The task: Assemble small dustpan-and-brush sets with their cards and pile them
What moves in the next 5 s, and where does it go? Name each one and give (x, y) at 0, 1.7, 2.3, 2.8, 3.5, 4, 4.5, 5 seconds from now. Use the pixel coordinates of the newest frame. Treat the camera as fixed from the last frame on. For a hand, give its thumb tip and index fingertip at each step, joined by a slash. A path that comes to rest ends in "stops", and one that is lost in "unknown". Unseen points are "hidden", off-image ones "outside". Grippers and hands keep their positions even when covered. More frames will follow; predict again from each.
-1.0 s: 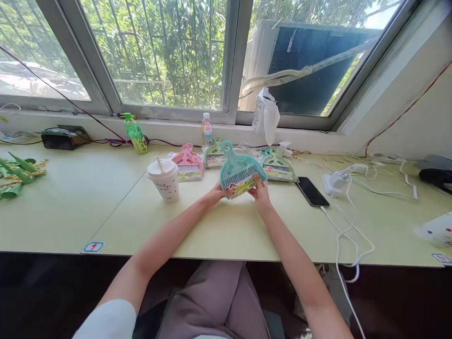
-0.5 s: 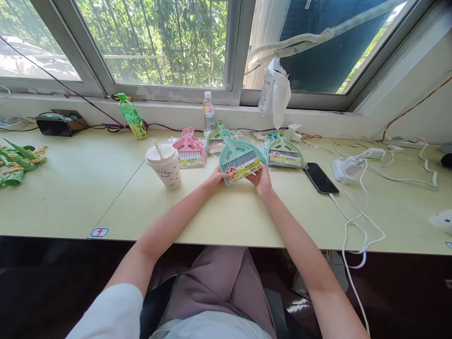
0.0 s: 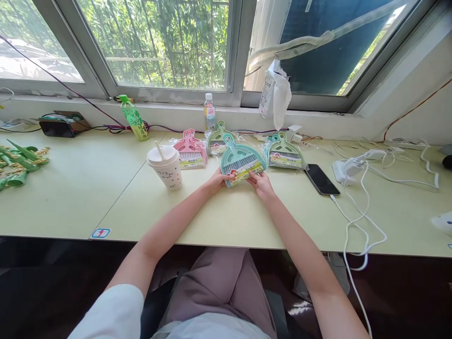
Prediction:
teal dustpan-and-brush set in bag: (242, 163) (235, 163) (239, 165) (238, 158) (302, 161) (284, 151) (280, 155) (287, 161)
pink dustpan: (189, 151) (189, 151) (189, 151) (189, 151) (189, 151) (189, 151) (203, 161) (219, 174)
pink brush with white bristles: (189, 153) (189, 153) (189, 153) (189, 153) (189, 153) (189, 153) (203, 163) (219, 176)
yellow-green label card: (191, 162) (191, 162) (191, 162) (191, 162) (191, 162) (191, 162) (198, 173) (208, 187)
clear plastic bag: (190, 156) (190, 156) (190, 156) (190, 156) (190, 156) (190, 156) (202, 166) (218, 178)
right hand: (249, 171)/(253, 169) (259, 165)/(255, 165) (256, 171)/(255, 169) (256, 165)/(254, 163) (309, 172)/(313, 166) (292, 156)/(303, 152) (266, 160)/(277, 152) (239, 177)/(239, 175)

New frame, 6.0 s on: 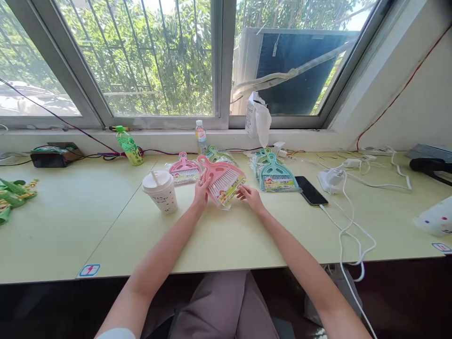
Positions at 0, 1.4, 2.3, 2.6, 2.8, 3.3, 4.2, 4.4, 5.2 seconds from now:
pink dustpan: (222, 180) (242, 181) (235, 195) (241, 189) (241, 188) (232, 199) (232, 207) (242, 211) (247, 222)
pink brush with white bristles: (222, 181) (242, 182) (235, 195) (232, 203) (232, 206) (256, 189) (276, 226) (261, 213) (247, 224)
yellow-green label card: (231, 191) (248, 188) (309, 201) (305, 212) stops
clear plastic bag: (222, 183) (181, 169) stops
left hand: (211, 176)/(210, 171) (196, 175)/(200, 175) (221, 179)/(231, 184) (226, 184)/(232, 186) (224, 183)/(231, 188) (222, 184)/(227, 191) (218, 191)/(217, 195) (226, 195)/(226, 198) (228, 204)/(233, 206)
right hand: (238, 188)/(237, 193) (253, 185)/(255, 183) (280, 195)/(280, 189) (227, 192)/(230, 187) (231, 190)/(234, 186) (255, 180)/(255, 182) (272, 213)/(276, 215) (262, 202)/(264, 203) (240, 206)/(240, 209)

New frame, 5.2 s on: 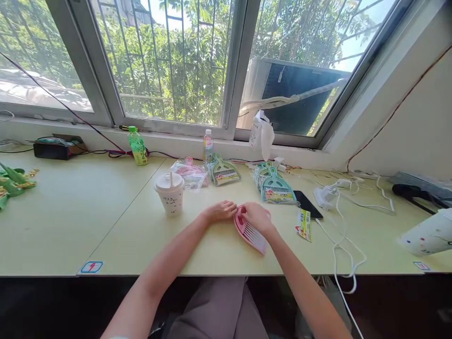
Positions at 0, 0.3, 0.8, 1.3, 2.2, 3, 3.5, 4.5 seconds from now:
pink dustpan: (250, 230) (251, 229) (245, 213) (244, 207) (230, 188) (239, 190) (243, 192) (241, 196)
pink brush with white bristles: (250, 232) (253, 232) (245, 214) (244, 209) (228, 189) (238, 190) (241, 192) (240, 196)
yellow-green label card: (304, 224) (304, 224) (304, 224) (288, 237) (235, 196) (243, 195) (246, 196) (245, 200)
clear plastic bag: (190, 175) (190, 175) (190, 175) (190, 175) (190, 175) (192, 174) (199, 176) (199, 176)
left hand: (232, 211)/(236, 213) (233, 211)/(239, 214) (243, 206)/(241, 198) (239, 205)/(239, 196) (230, 195)/(220, 183) (203, 187)/(205, 181) (198, 187)/(206, 189) (205, 189)/(204, 192)
right hand: (244, 214)/(243, 217) (244, 214)/(244, 217) (256, 200)/(253, 200) (287, 244)/(280, 235) (235, 196)/(235, 186) (245, 196)/(244, 193) (246, 198)/(247, 193) (246, 201)/(246, 195)

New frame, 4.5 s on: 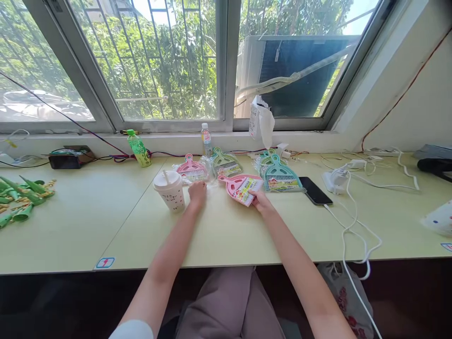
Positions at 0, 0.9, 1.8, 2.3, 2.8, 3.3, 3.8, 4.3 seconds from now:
pink brush with white bristles: (241, 187) (237, 180) (239, 185) (242, 182) (236, 180) (241, 181) stops
clear plastic bag: (198, 171) (203, 169) (204, 166) (211, 163) (215, 162) (232, 172) (241, 178) (243, 180)
left hand: (205, 184)/(205, 186) (200, 175)/(201, 176) (207, 175)/(208, 175) (207, 173)/(209, 172) (207, 173)/(192, 165) (230, 183)/(233, 175) (240, 189)/(243, 185) (241, 191)/(240, 185)

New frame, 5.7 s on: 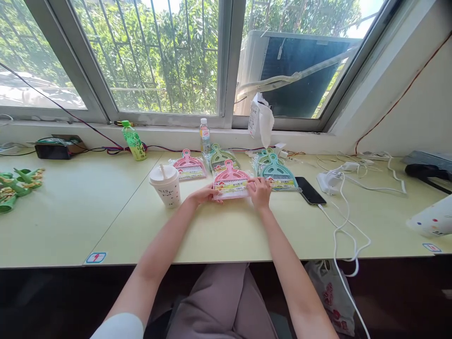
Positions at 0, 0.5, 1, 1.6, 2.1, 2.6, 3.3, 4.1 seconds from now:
teal dustpan-and-brush set in bag: (278, 176) (278, 176) (274, 172) (270, 168) hidden hidden hidden hidden
pink dustpan: (231, 182) (242, 177) (274, 180) (291, 184) (272, 172) (268, 163) (269, 167) (273, 170)
pink brush with white bristles: (231, 183) (242, 179) (273, 182) (290, 187) (272, 173) (268, 165) (269, 169) (273, 172)
yellow-green label card: (232, 187) (240, 185) (270, 188) (289, 192) (272, 178) (268, 170) (268, 175) (274, 177)
clear plastic bag: (231, 185) (242, 181) (273, 184) (290, 188) (272, 175) (268, 167) (268, 171) (274, 173)
pink dustpan-and-brush set: (188, 167) (188, 167) (188, 167) (188, 167) (188, 167) (188, 167) (188, 165) (214, 202)
yellow-green label card: (190, 173) (190, 173) (190, 173) (190, 173) (190, 173) (190, 173) (198, 172) (231, 214)
clear plastic bag: (189, 169) (189, 169) (189, 169) (189, 169) (189, 169) (189, 169) (189, 169) (216, 207)
left hand: (223, 195)/(226, 185) (234, 191)/(231, 172) (261, 192)/(257, 179) (267, 180)/(267, 182) (268, 184)/(258, 166) unknown
right hand: (248, 183)/(248, 183) (257, 180)/(269, 174) (285, 196)/(291, 182) (302, 196)/(306, 189) (283, 181)/(289, 174) (280, 172)/(286, 165) (279, 174)/(288, 168) (229, 201)/(232, 205)

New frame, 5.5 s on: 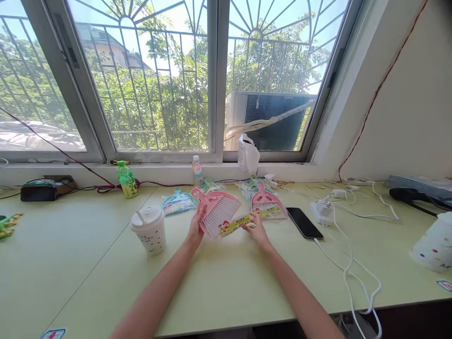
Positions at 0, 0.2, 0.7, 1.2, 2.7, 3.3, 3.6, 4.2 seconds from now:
pink dustpan-and-brush set: (216, 210) (209, 206) (208, 205) (223, 213) (239, 214) (238, 217) (230, 220) (227, 231)
yellow-green label card: (235, 224) (230, 222) (239, 236) (253, 253) stops
clear plastic bag: (218, 214) (211, 210) (210, 209) (224, 217) (194, 203) (177, 202) stops
left hand: (204, 208)/(207, 205) (198, 207)/(200, 203) (193, 206)/(196, 202) (209, 209)/(213, 203) (181, 206)/(187, 205) (187, 212)/(187, 210) (217, 214)/(217, 209) (217, 217)/(221, 211)
right hand: (241, 224)/(246, 217) (242, 229)/(243, 227) (247, 227)/(249, 228) (243, 218)/(240, 219) (256, 218)/(260, 216) (254, 220)/(258, 218) (248, 220)/(249, 217) (225, 216)/(227, 217)

